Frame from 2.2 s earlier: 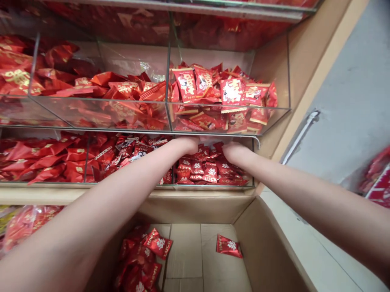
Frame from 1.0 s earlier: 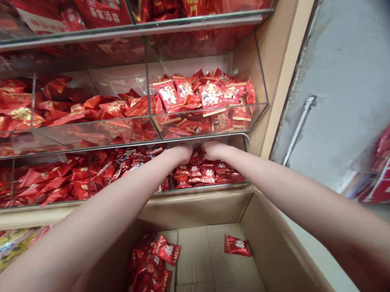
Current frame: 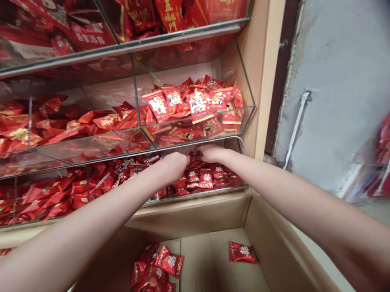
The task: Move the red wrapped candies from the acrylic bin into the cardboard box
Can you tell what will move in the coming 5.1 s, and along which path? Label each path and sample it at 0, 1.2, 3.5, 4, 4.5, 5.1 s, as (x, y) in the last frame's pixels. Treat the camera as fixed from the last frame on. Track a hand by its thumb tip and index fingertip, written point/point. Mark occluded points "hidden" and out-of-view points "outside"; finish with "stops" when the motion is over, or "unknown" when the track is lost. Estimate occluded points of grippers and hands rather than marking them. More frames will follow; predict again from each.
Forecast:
left hand: (181, 171)/(184, 172) (197, 183)/(197, 183) (194, 163)/(192, 159) (202, 171)/(202, 159) (203, 164)/(200, 159) outside
right hand: (198, 159)/(196, 153) (209, 182)/(208, 178) (209, 156)/(208, 154) (211, 163)/(212, 166) (212, 162)/(212, 165) unknown

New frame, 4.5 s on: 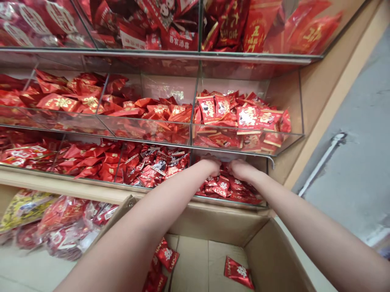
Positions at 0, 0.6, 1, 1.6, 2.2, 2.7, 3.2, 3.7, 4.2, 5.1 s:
red wrapped candy with white lettering: hidden hidden hidden (197, 226) (201, 221) (204, 221) (205, 225) (199, 208) hidden hidden
left hand: (221, 171)/(219, 165) outside (188, 283)/(191, 281) (201, 220)/(214, 223) (200, 214)/(210, 208) (197, 211)/(210, 223) (209, 228)/(212, 228) (197, 201)/(202, 215) (214, 188)/(223, 181) (229, 169)/(226, 166)

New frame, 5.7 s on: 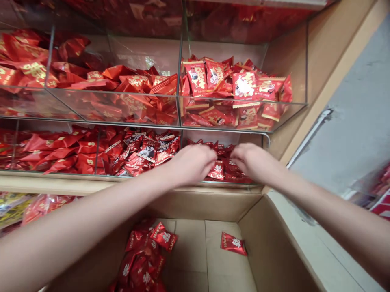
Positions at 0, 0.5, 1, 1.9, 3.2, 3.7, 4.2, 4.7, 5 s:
left hand: (214, 168)/(213, 168) (205, 221)/(209, 220) (201, 233)/(205, 227) (199, 234)/(202, 228) (198, 236)/(197, 231) stops
right hand: (232, 163)/(231, 166) (220, 172)/(219, 175) (218, 150)/(222, 142) unknown

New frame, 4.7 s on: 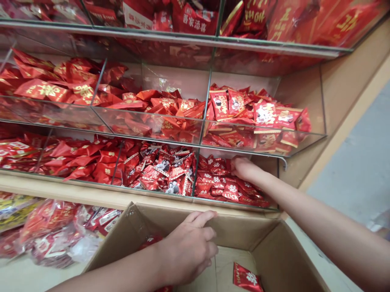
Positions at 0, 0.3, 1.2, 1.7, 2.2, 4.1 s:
red wrapped candy with white lettering: (247, 278) (247, 278) (219, 261) (205, 253) (221, 221) (216, 226)
left hand: (214, 265)/(211, 259) (213, 265)/(213, 258) (178, 287)/(183, 272) (200, 282)/(214, 245) (223, 226)/(227, 218) (226, 238)/(223, 229)
right hand: (233, 172)/(232, 172) (230, 174)/(230, 171) outside/(214, 288) (208, 279)/(205, 259) (224, 209)/(226, 221) (246, 168)/(244, 172)

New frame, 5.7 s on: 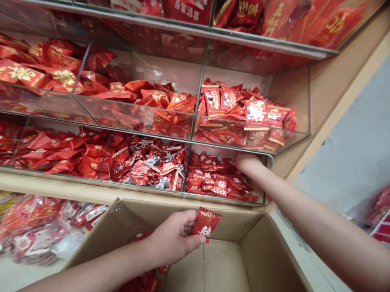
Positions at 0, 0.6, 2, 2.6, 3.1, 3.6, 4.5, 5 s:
red wrapped candy with white lettering: (205, 225) (205, 228) (205, 233) (204, 235) (205, 236) (203, 237) (208, 218) (213, 181)
left hand: (210, 241)/(212, 234) (208, 245)/(210, 239) (207, 252)/(209, 245) (208, 255)/(210, 247) (205, 254)/(207, 249) (202, 254)/(204, 250) (215, 241)/(204, 194) (222, 198)/(221, 187)

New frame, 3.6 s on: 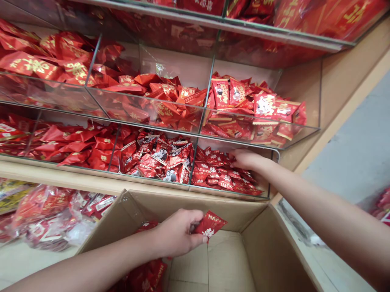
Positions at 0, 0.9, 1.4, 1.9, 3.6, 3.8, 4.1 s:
red wrapped candy with white lettering: (210, 226) (215, 208) (220, 174) hidden hidden hidden hidden
left hand: (209, 241)/(211, 238) (223, 228)/(210, 186) (229, 189)/(227, 180) unknown
right hand: (232, 165)/(231, 162) (219, 201)/(216, 201) (231, 197)/(219, 185) (232, 154)/(229, 154) (249, 174)/(247, 176) (253, 179)/(250, 181) (248, 181)/(242, 175)

